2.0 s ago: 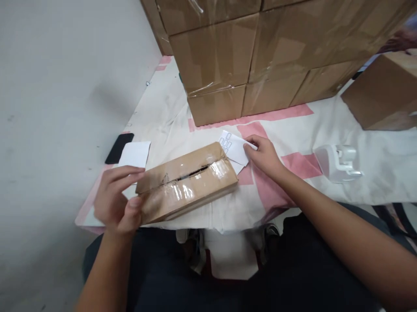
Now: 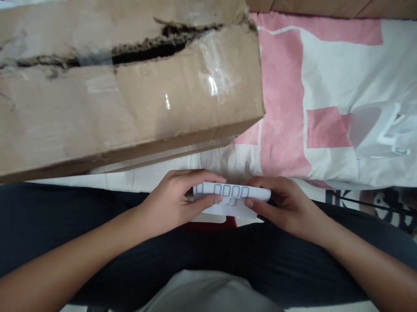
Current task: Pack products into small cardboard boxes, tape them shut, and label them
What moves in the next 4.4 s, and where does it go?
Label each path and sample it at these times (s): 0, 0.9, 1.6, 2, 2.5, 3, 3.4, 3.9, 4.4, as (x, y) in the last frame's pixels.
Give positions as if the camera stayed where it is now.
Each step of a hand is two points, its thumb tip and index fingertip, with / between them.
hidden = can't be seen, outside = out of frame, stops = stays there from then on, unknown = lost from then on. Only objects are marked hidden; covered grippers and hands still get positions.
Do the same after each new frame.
folded white label sheet: (229, 198) (224, 215) (217, 218) (220, 225) (218, 219) (218, 217) (224, 223) (224, 227) (219, 224)
left hand: (220, 196)/(225, 184) (222, 203)/(223, 190) (216, 208)/(207, 194) (219, 215)/(201, 202) (209, 196)/(200, 201) (212, 197)/(197, 203) (228, 223)/(205, 201) (223, 217)/(206, 210) (210, 204)/(196, 218)
right hand: (242, 205)/(243, 203) (221, 211)/(225, 211) (212, 202)/(228, 214) (213, 201)/(240, 213) (215, 199)/(241, 212) (215, 199)/(238, 213) (214, 204)/(240, 219) (214, 203)/(240, 218) (217, 203)/(245, 213)

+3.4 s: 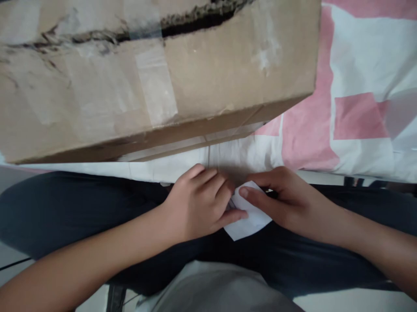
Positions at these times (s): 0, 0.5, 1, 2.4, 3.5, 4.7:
folded white label sheet: (246, 214) (246, 218) (242, 215) (298, 150) (318, 70) (315, 77)
small white sticker label: hidden hidden (242, 204) (226, 174) (225, 183) (273, 74)
left hand: (251, 214)/(224, 193) (248, 208)/(227, 201) (234, 194)/(218, 208) (224, 169)/(224, 181) (222, 179)/(222, 189) (230, 181)/(233, 185)
right hand: (237, 195)/(264, 211) (239, 193)/(266, 209) (242, 194)/(271, 205) (339, 132)/(331, 147) (359, 40)/(361, 26) (286, 72)/(268, 76)

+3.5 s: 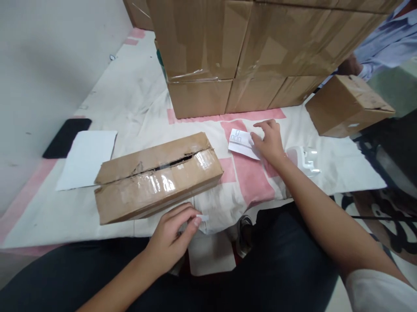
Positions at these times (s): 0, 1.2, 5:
small white sticker label: (203, 218) (217, 156) hidden
left hand: (200, 215)/(202, 224) (208, 218)/(211, 221) (214, 247)/(214, 233)
right hand: (253, 134)/(252, 129) (222, 155)/(216, 156) (357, 157)/(360, 159)

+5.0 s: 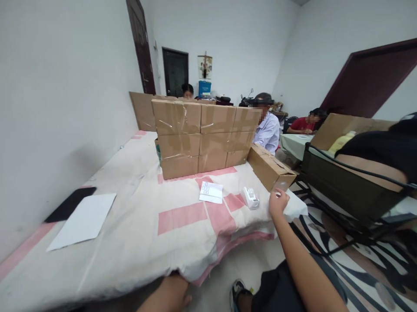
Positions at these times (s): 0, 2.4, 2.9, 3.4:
right hand: (273, 188)/(276, 189) (153, 164)/(150, 168) stops

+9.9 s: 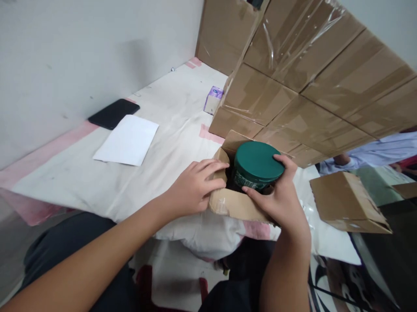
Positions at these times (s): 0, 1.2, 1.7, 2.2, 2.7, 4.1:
green lidded jar: (257, 169) (255, 170) (233, 176) (226, 179) (247, 185) hidden
left hand: (210, 190)/(222, 189) (225, 188)/(218, 166) (223, 193)/(217, 170) (225, 199)/(219, 170) (225, 194)/(231, 158) (215, 187)/(220, 176)
right hand: (245, 187)/(273, 156) (243, 191)/(272, 157) (244, 196)/(234, 160) (231, 181)/(216, 169) (326, 171)/(316, 162) (324, 211)/(318, 208)

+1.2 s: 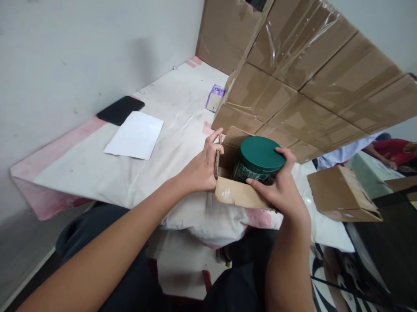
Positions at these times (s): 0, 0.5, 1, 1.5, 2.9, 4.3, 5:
small cardboard box with torn flaps: (242, 173) (252, 175) (249, 170) (250, 175) (243, 175) (260, 180) (260, 180)
green lidded jar: (259, 161) (238, 167) (230, 172) (252, 174) hidden hidden hidden
left hand: (232, 178)/(226, 157) (230, 182)/(225, 160) (231, 188)/(226, 161) (231, 183)/(237, 150) (222, 178)/(226, 168) (281, 224)/(298, 230) (292, 219)/(309, 199)
right hand: (248, 181)/(274, 149) (249, 186)/(239, 153) (235, 174)/(220, 163) (323, 159)/(313, 152) (320, 201)/(315, 199) (333, 199)/(321, 200) (337, 204)/(333, 203)

